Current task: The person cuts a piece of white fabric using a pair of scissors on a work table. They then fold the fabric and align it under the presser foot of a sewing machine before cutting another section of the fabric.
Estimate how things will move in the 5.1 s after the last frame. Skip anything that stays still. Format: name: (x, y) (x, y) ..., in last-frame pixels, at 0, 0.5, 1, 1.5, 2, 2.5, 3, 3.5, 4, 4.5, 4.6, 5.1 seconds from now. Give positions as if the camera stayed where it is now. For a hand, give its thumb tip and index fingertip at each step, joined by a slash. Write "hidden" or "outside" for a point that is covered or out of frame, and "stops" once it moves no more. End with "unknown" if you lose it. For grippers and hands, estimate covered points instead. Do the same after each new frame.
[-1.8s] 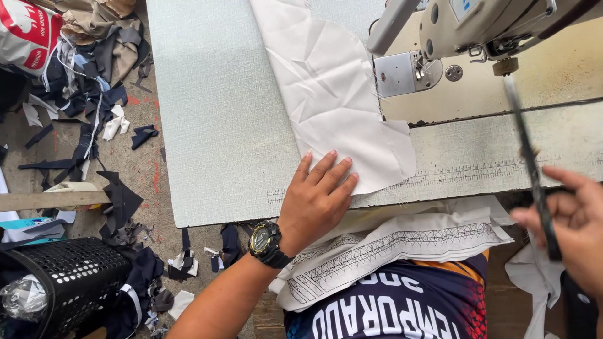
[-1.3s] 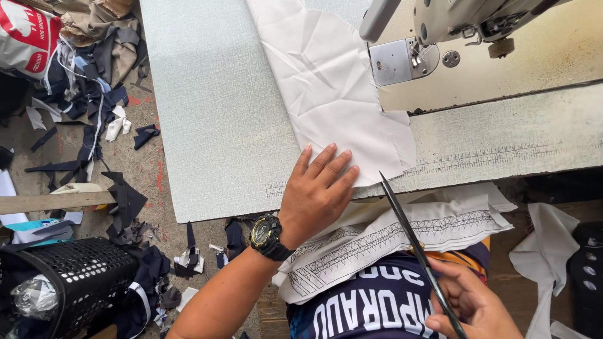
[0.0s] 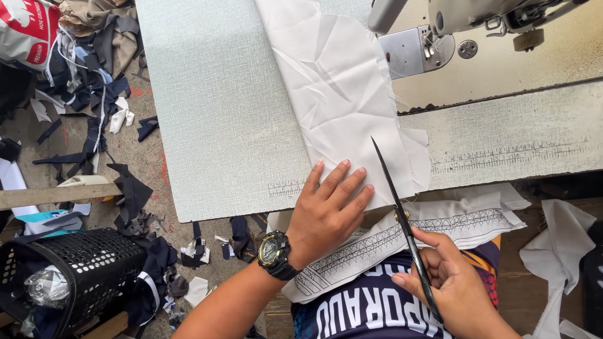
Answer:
black tailor's scissors: (405, 229) (402, 225) (399, 223) (392, 209) (389, 203) (395, 209) (412, 227) (396, 220) (394, 214) (396, 219) (396, 216) (395, 214)
long white fabric strip: (341, 104) (346, 114) (347, 131) (343, 142) (341, 152) (322, 117) (329, 90) (340, 99) (343, 112) (346, 127) (345, 128) (349, 137)
left hand: (367, 205)/(370, 190) (371, 218)/(373, 211) (377, 242)/(379, 235) (378, 271)/(382, 266) (377, 307)/(385, 301) (253, 219)/(251, 202) (373, 203)/(363, 154) (384, 204)/(378, 165) (386, 223)/(382, 184) (384, 246)/(381, 200) (382, 248)/(379, 202) (372, 273)/(379, 222)
right hand: (399, 279)/(410, 232) (395, 272)/(405, 230) (388, 268)/(402, 226) (383, 259)/(398, 217) (377, 249)/(392, 209) (384, 255)/(396, 216) (403, 279)/(416, 231) (379, 266)/(399, 221) (380, 262)/(397, 221) (382, 267)/(398, 225) (382, 265)/(398, 223) (383, 262)/(399, 222)

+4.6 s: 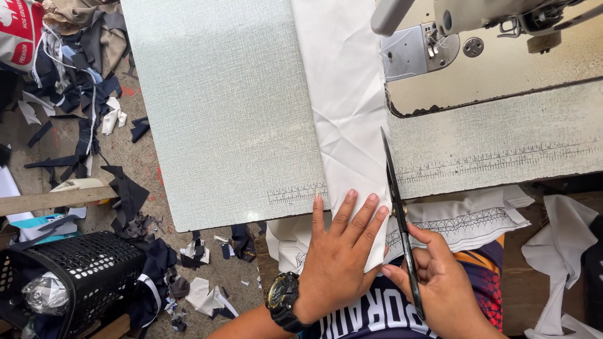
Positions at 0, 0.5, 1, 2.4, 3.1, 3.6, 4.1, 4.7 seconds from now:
black tailor's scissors: (400, 220) (401, 217) (403, 213) (402, 207) (377, 229) (423, 220) (391, 201) (388, 196)
long white fabric strip: (347, 132) (351, 142) (357, 157) (358, 162) (263, 167) (290, 120) (285, 136) (291, 145)
left hand: (388, 256)/(385, 209) (379, 283)/(385, 231) (376, 311)/(385, 264) outside/(366, 333) (112, 212)/(92, 184) (297, 179)/(300, 139) (293, 193)/(297, 157) (287, 202)/(300, 167)
right hand: (387, 272)/(403, 228) (388, 268)/(403, 226) (392, 264)/(405, 223) (398, 260)/(405, 211) (382, 281)/(384, 229) (431, 284)/(434, 226) (393, 259)/(403, 205) (391, 258)/(400, 206)

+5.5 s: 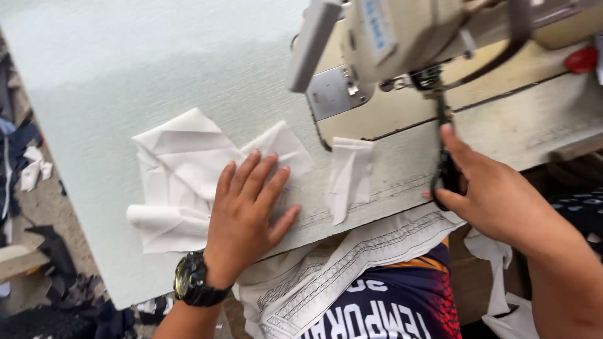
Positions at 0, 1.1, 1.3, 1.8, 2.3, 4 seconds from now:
long white fabric strip: (203, 169) (212, 167) (219, 172) (219, 176) (215, 177) (195, 181)
red tailor's chalk: (581, 60) (429, 159) (398, 179) hidden hidden (514, 114)
left hand: (297, 206)/(286, 172) (294, 190)/(289, 192) (298, 196)/(296, 199) (304, 201)/(296, 199) (303, 200)/(291, 200) (262, 181)/(270, 162)
right hand: (437, 195)/(445, 120) (503, 148)/(487, 141) (393, 180)/(390, 167) (326, 185)/(327, 185) (332, 187)/(328, 189) (506, 108)/(513, 125)

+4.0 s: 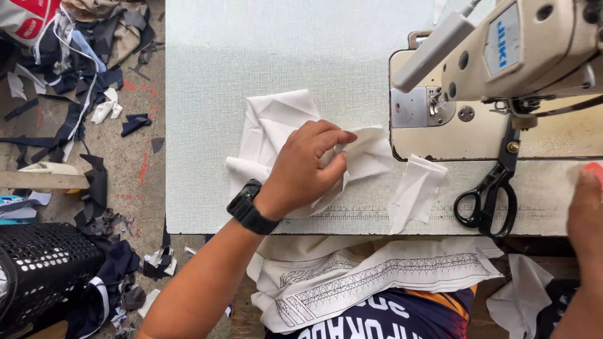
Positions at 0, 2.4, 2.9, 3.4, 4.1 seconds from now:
long white fabric strip: (287, 137) (407, 147) (306, 166) (236, 172) (297, 153)
small white fabric offcut: (416, 191) (416, 191) (416, 191) (416, 191) (371, 207)
left hand: (342, 155)/(354, 141) (187, 157)/(191, 154) (32, 186)/(23, 203) outside (340, 246)/(323, 223)
right hand: (580, 169)/(582, 188) (459, 211)/(465, 198) (329, 186)/(344, 125) (306, 155)/(285, 138) (355, 237)/(363, 183)

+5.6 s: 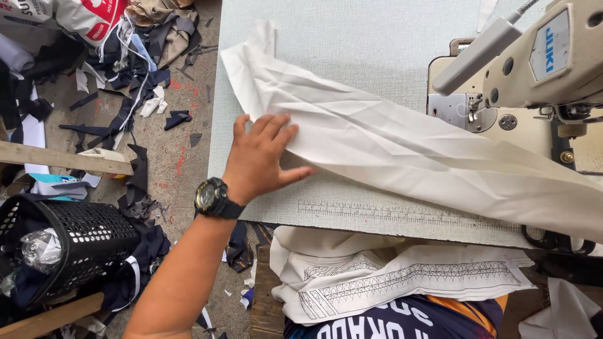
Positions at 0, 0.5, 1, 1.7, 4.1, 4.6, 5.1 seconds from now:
long white fabric strip: (415, 151) (415, 144) (420, 176) (421, 179) (386, 176) (379, 177) (393, 176)
left hand: (314, 170)/(296, 129) (248, 123)/(250, 122) (227, 159)/(243, 140) (211, 162)/(229, 143) (204, 145)/(199, 147) (208, 141)/(207, 147) (214, 117)/(201, 142)

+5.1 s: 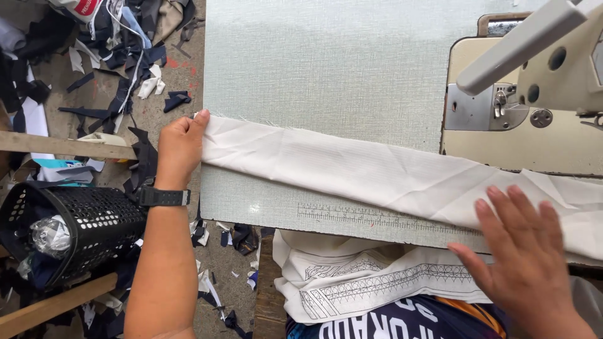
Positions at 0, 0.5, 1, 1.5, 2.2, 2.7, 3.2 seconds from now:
long white fabric strip: (405, 181) (401, 180) (390, 168) (395, 198) (403, 208) (400, 124) (431, 187)
left hand: (205, 112)/(192, 140) (193, 128)/(192, 125) (163, 159)/(155, 163) (198, 166)/(195, 158) (230, 134)/(233, 124) (142, 77)/(134, 76) (187, 159)/(191, 148)
right hand: (459, 247)/(487, 207) (588, 203)/(600, 184) outside (594, 255)/outside (575, 285)/(585, 266) unknown

